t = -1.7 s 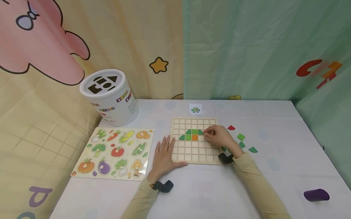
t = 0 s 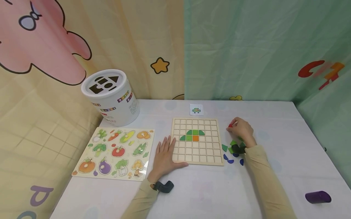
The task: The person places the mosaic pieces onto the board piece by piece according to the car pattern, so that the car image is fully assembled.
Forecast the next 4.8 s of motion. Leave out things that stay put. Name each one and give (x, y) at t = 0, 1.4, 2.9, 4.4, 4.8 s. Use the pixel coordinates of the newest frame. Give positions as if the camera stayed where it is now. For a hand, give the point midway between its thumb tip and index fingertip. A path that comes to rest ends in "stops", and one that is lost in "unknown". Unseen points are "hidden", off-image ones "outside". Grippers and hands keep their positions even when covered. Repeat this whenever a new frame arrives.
red quarter-circle tile: (231, 125) (202, 139) stops
right hand: (230, 128) (201, 138) (241, 144) (243, 149) (239, 146)

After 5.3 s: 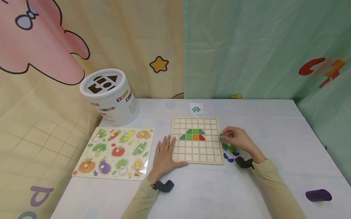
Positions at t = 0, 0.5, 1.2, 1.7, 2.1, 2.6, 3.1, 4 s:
dark green quarter-circle tile: (222, 135) (210, 135) (208, 138) stops
right hand: (222, 138) (210, 137) (209, 138) (210, 140) (221, 136) (248, 143) (252, 152) (252, 155)

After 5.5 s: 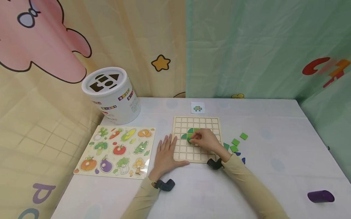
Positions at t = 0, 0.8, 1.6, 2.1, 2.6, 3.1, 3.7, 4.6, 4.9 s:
right hand: (190, 141) (182, 141) (183, 143) (183, 143) (186, 145) (200, 142) (233, 140) stops

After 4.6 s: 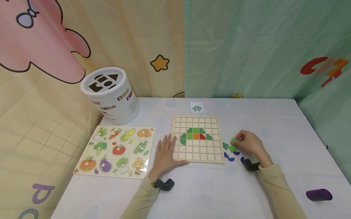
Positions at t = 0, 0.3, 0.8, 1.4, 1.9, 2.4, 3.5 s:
light green square tile: (234, 141) (234, 140) (214, 138) (191, 141) stops
right hand: (234, 142) (234, 141) (214, 140) (191, 141) (189, 141) (189, 141) (214, 138)

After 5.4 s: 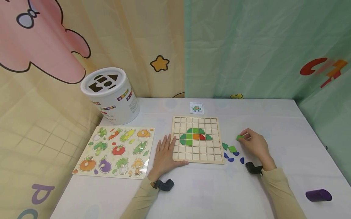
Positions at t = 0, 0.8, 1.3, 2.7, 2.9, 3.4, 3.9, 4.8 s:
light green square tile: (240, 137) (211, 138) (198, 141) stops
right hand: (241, 138) (213, 138) (198, 141) (197, 143) (201, 143) (225, 139) (231, 148) (233, 145)

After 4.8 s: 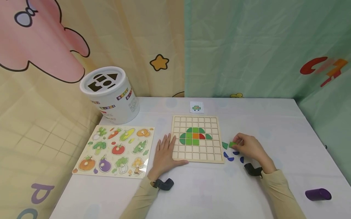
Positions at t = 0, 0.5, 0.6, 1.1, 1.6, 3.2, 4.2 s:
light green square tile: (232, 144) (214, 139) (209, 140) (203, 142) stops
dark green quarter-circle tile: (225, 145) hidden hidden hidden hidden (225, 146) (216, 141)
right hand: (233, 145) (214, 141) (210, 142) (203, 143) (203, 142) (228, 148) (217, 141)

